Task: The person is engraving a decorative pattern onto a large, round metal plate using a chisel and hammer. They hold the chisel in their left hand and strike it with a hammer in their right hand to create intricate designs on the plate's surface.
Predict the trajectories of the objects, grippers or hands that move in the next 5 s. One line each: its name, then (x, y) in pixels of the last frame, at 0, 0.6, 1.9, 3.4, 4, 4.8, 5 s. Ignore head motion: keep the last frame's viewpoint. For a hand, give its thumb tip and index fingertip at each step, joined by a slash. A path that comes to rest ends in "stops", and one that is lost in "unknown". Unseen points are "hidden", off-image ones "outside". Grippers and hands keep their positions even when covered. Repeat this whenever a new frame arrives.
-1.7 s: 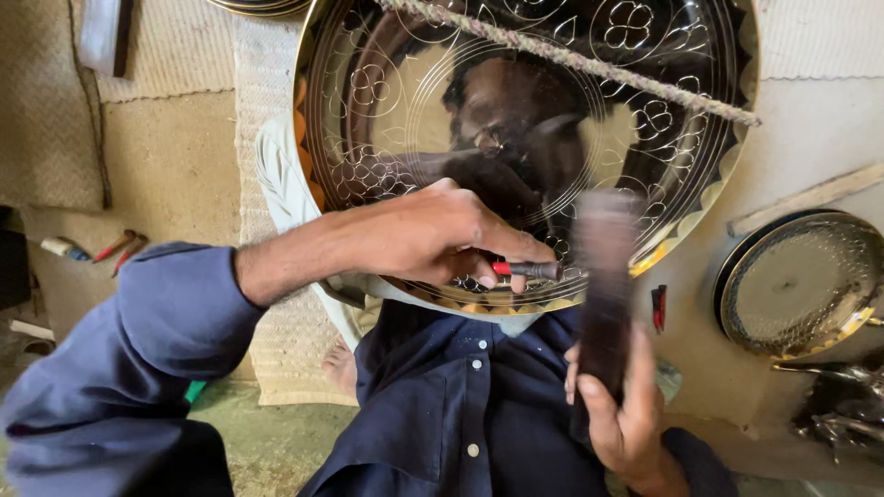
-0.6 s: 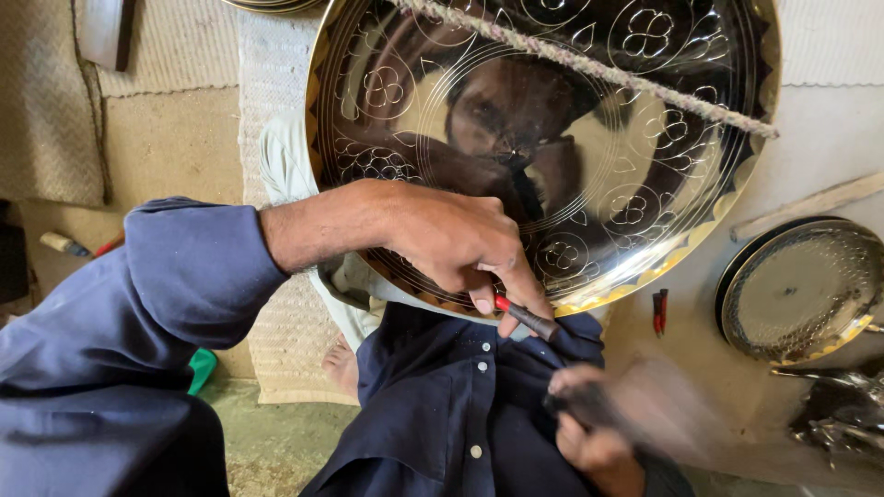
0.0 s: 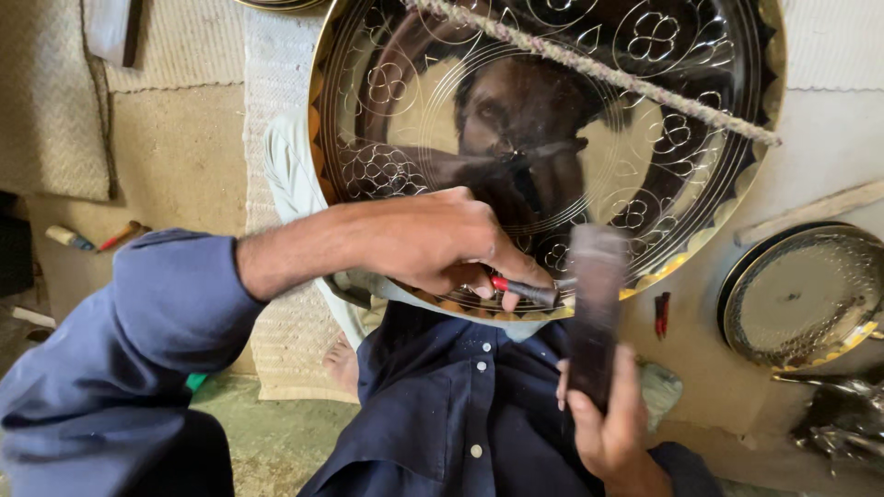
small metal chisel with red band: (514, 287) (479, 214) (388, 206) (458, 203) (481, 224) (487, 225) (499, 235)
dark wooden mallet stick: (594, 329) (657, 255) (530, 140) (690, 201) (716, 262) (648, 261) (708, 253)
left hand: (478, 287)/(553, 287) (458, 236)/(493, 177) (411, 217)/(374, 187) (450, 230)/(469, 169) (455, 244)/(504, 194) (475, 253)/(506, 197) (478, 258)/(523, 212)
right hand: (572, 388)/(608, 338) (653, 329)/(692, 230) (634, 228)/(610, 116) (661, 322)/(716, 193) (649, 340)/(682, 277) (635, 333)/(675, 250) (659, 348)/(703, 271)

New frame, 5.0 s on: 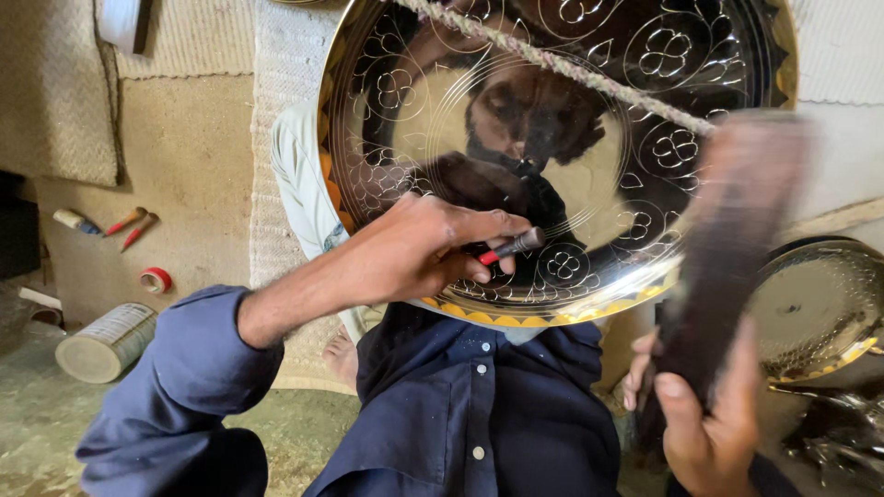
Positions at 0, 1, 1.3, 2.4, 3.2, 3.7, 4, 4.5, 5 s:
small metal chisel with red band: (506, 250) (471, 224) (469, 223) (480, 219) hidden hidden (530, 228) (550, 271) (547, 273)
dark wooden mallet stick: (718, 276) (634, 293) (586, 272) (628, 266) (758, 373) (728, 356) (731, 354) (731, 384) (713, 336)
left hand: (483, 272)/(531, 228) (459, 248)/(488, 197) (455, 251)/(488, 196) (461, 244)/(499, 198) outside/(433, 490) (430, 466)/(471, 464) (513, 252)/(560, 220) (523, 282)/(592, 262) (513, 278)/(587, 263)
right hand: (665, 371)/(712, 294) (617, 371)/(666, 295) (607, 349)/(633, 256) (638, 344)/(675, 244) (675, 319)/(798, 324) (624, 315)/(681, 294) (616, 355)/(674, 328) (619, 361)/(715, 351) (649, 350)/(759, 349)

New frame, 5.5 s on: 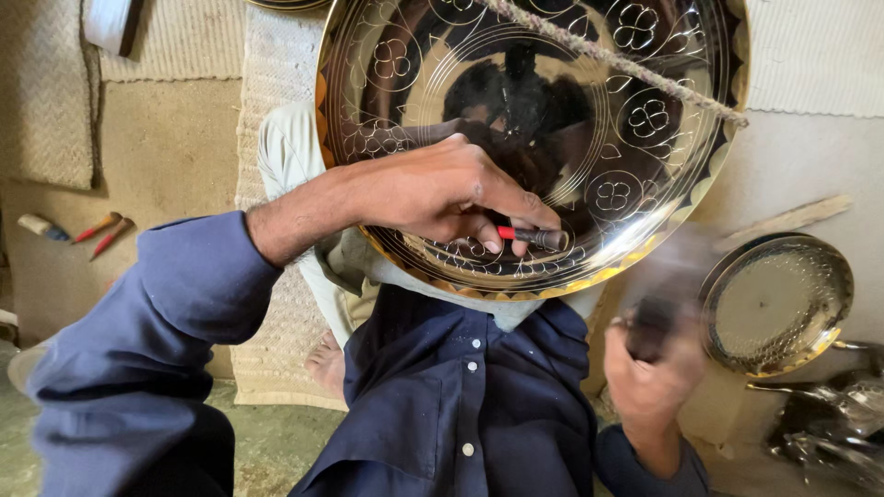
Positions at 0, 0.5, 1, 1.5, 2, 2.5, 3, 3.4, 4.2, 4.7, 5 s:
small metal chisel with red band: (525, 236) (527, 165) (539, 183) (539, 191) (528, 187) (566, 216) (566, 262) (552, 289) (569, 244) (546, 194) (532, 186)
dark wooden mallet stick: (660, 304) (694, 314) (712, 279) (790, 297) (634, 185) (713, 256) (649, 317) (677, 391) (672, 306) (762, 201) (820, 164)
left hand: (495, 247)/(561, 218) (512, 200)/(556, 153) (523, 205)/(552, 149) (517, 205)/(555, 160) (519, 201)/(542, 154) (526, 218)/(595, 188) (524, 248)/(608, 262) (521, 283)/(598, 304) (521, 231)/(615, 229) (521, 211)/(562, 167) (505, 200)/(541, 147)
right hand: (622, 319)/(680, 280) (619, 314)/(696, 301) (616, 303)/(674, 283) (696, 296)/(747, 278) (698, 261)/(731, 184) (676, 310)/(726, 275) (616, 327)/(706, 327) (620, 331)/(658, 334) (636, 334)/(714, 313) (683, 279)/(741, 223) (713, 253)/(748, 241)

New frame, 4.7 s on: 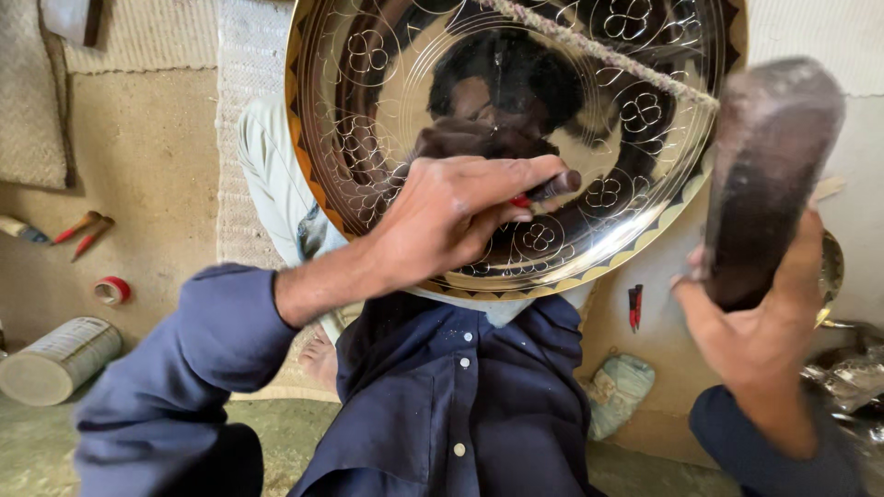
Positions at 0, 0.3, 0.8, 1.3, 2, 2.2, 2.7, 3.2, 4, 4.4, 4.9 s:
small metal chisel with red band: (541, 192) (526, 185) (499, 178) (502, 181) (556, 231) (560, 254) (550, 284) (555, 213) (537, 205) (488, 185) (516, 194)
dark wooden mallet stick: (760, 193) (818, 155) (663, 134) (813, 154) (721, 260) (702, 299) (627, 324) (671, 305) (706, 237) (665, 162) (639, 209)
left hand: (516, 210)/(557, 165) (499, 199)/(536, 145) (493, 203)/(505, 144) (494, 197)/(507, 152) (502, 230)/(586, 215) (518, 243)/(600, 244) (520, 286)/(597, 293) (525, 227)/(587, 197) (498, 217)/(547, 177) (480, 206)/(495, 155) (495, 215)/(525, 167)
right hand: (680, 272)/(738, 216) (710, 247)/(745, 235) (712, 236)/(699, 126) (736, 243)/(749, 236) (641, 306)/(721, 255) (610, 316)/(702, 298) (604, 323)/(668, 326) (616, 319)/(705, 321) (649, 284)/(737, 220) (679, 248)/(686, 148) (684, 279)/(700, 198)

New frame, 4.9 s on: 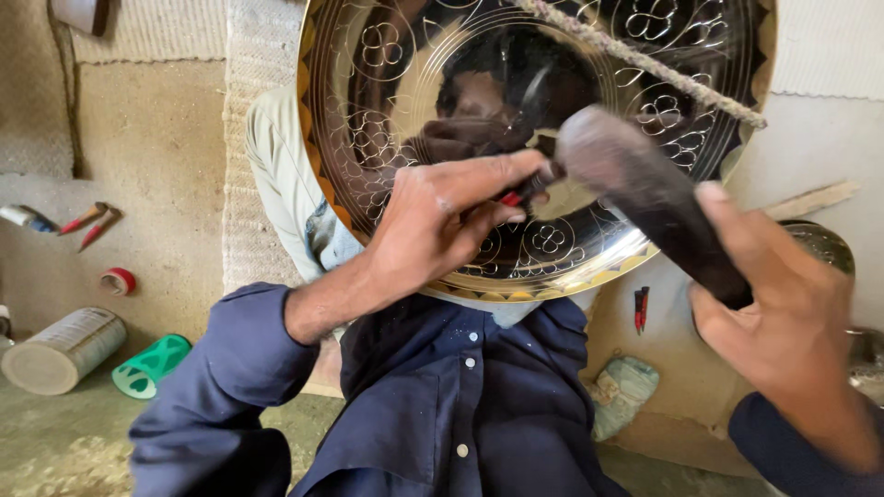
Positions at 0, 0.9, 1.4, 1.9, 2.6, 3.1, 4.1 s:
small metal chisel with red band: (528, 186) (552, 259) (540, 286) (544, 215) (522, 192) (467, 184) (514, 193)
dark wooden mallet stick: (655, 204) (738, 346) (637, 341) (761, 294) (641, 210) (602, 180) (675, 178)
left hand: (505, 208)/(538, 158) (494, 242)/(591, 252) (515, 272)/(592, 294) (513, 226)/(574, 193) (490, 205)/(539, 163) (465, 199)/(472, 149) (494, 208)/(528, 166)
right hand: (698, 278)/(721, 195) (624, 327)/(736, 337) (600, 320)/(655, 319) (673, 314)/(797, 314) (681, 282)/(689, 209) (696, 258)/(665, 158) (683, 264)/(733, 169)

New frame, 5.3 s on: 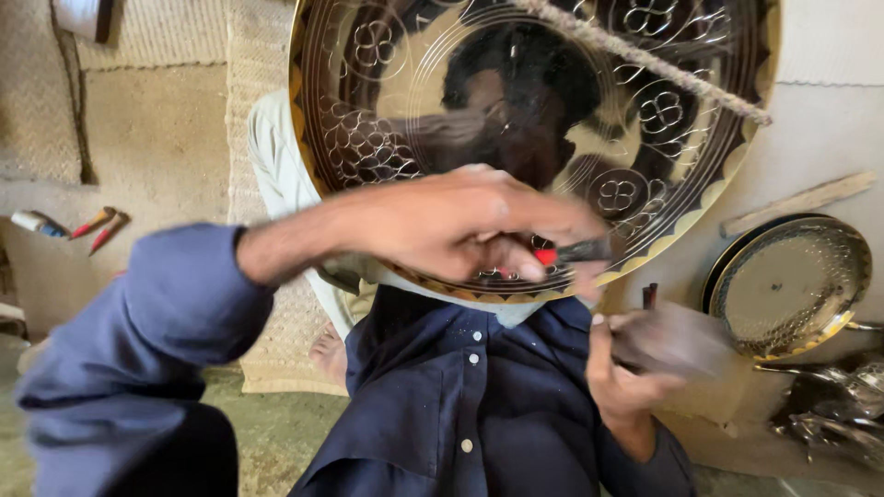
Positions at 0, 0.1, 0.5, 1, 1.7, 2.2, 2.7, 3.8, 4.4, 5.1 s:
small metal chisel with red band: (566, 254) (554, 314) (550, 318) (545, 322) (532, 273) (527, 283) (459, 186) (503, 197) (534, 255) (540, 268)
dark wooden mallet stick: (663, 342) (723, 390) (692, 372) (688, 377) (697, 354) (667, 395) (706, 261) (648, 202) (652, 299) (731, 367)
left hand: (531, 277)/(605, 272) (530, 333)/(575, 305) outside/(558, 479) (543, 363)/(599, 316) (501, 273)/(570, 276) (499, 277)/(564, 291) (468, 215)/(456, 159) (487, 219)/(512, 159) (471, 242)/(563, 237) (495, 259)/(570, 258)
right hand: (614, 322)/(700, 328) (608, 322)/(658, 313) (596, 301)/(669, 301) (585, 296)/(611, 298) (601, 337)/(671, 334) (606, 335)/(633, 343) (653, 297)/(745, 272) (681, 279)/(696, 173) (623, 332)/(693, 288) (622, 338)/(674, 330)

